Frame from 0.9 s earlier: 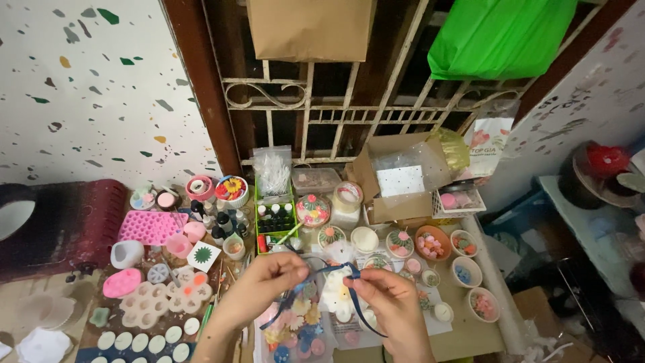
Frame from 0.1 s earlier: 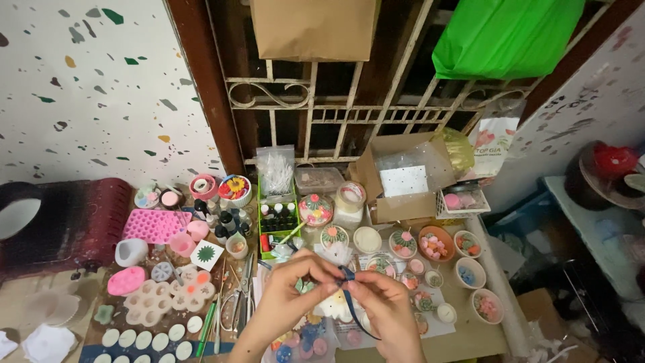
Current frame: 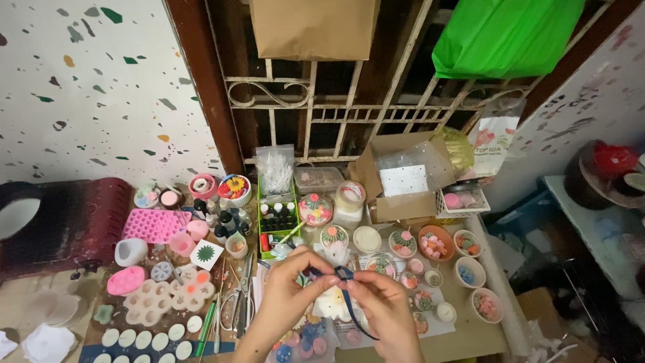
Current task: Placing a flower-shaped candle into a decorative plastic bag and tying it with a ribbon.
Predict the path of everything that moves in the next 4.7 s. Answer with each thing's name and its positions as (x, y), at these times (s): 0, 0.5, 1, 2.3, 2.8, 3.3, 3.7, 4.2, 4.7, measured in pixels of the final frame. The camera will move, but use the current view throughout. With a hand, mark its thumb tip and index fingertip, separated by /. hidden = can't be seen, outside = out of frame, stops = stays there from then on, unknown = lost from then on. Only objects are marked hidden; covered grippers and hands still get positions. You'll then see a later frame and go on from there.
left hand: (334, 280)/(328, 275) (333, 273)/(331, 255) (337, 281)/(336, 252) (336, 275)/(326, 235) (333, 272)/(329, 233) (329, 271)/(314, 234) (321, 269)/(317, 252) (317, 269)/(318, 252) (325, 271)/(323, 254)
right hand: (354, 286)/(353, 277) (351, 276)/(345, 267) (347, 278)/(343, 272) (345, 284)/(345, 274) (344, 281)/(345, 276) (338, 280)/(341, 276) (337, 282)/(339, 278) (343, 279)/(340, 275) (343, 278)/(340, 269)

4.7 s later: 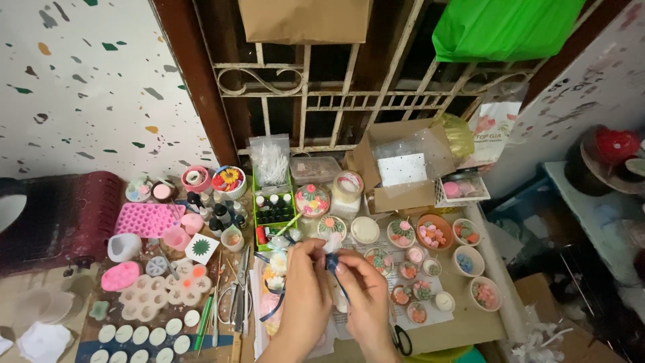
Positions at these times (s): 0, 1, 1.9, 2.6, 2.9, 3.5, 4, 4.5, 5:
white flower candle in clear plastic bag: (336, 282) (337, 282) (336, 284) (331, 277) (331, 275) (328, 273) (334, 270) (341, 266) (339, 269)
dark blue ribbon: (332, 263) (337, 262) (337, 266) (327, 260) (326, 257) (326, 254) (334, 252) (342, 251) (342, 254)
left hand: (321, 263)/(319, 245) (330, 265)/(317, 240) (328, 267)/(318, 244) (305, 258)/(298, 249) (329, 257)/(320, 252) (328, 256)/(310, 240) (334, 250)/(323, 250) (332, 256)/(323, 255) (334, 244)/(333, 243)
right hand: (340, 268)/(337, 260) (346, 264)/(344, 258) (345, 269)/(344, 265) (361, 261)/(357, 257) (357, 260)/(353, 252) (346, 260)/(342, 262) (355, 266)/(353, 257) (340, 263)/(342, 254) (357, 256)/(349, 254)

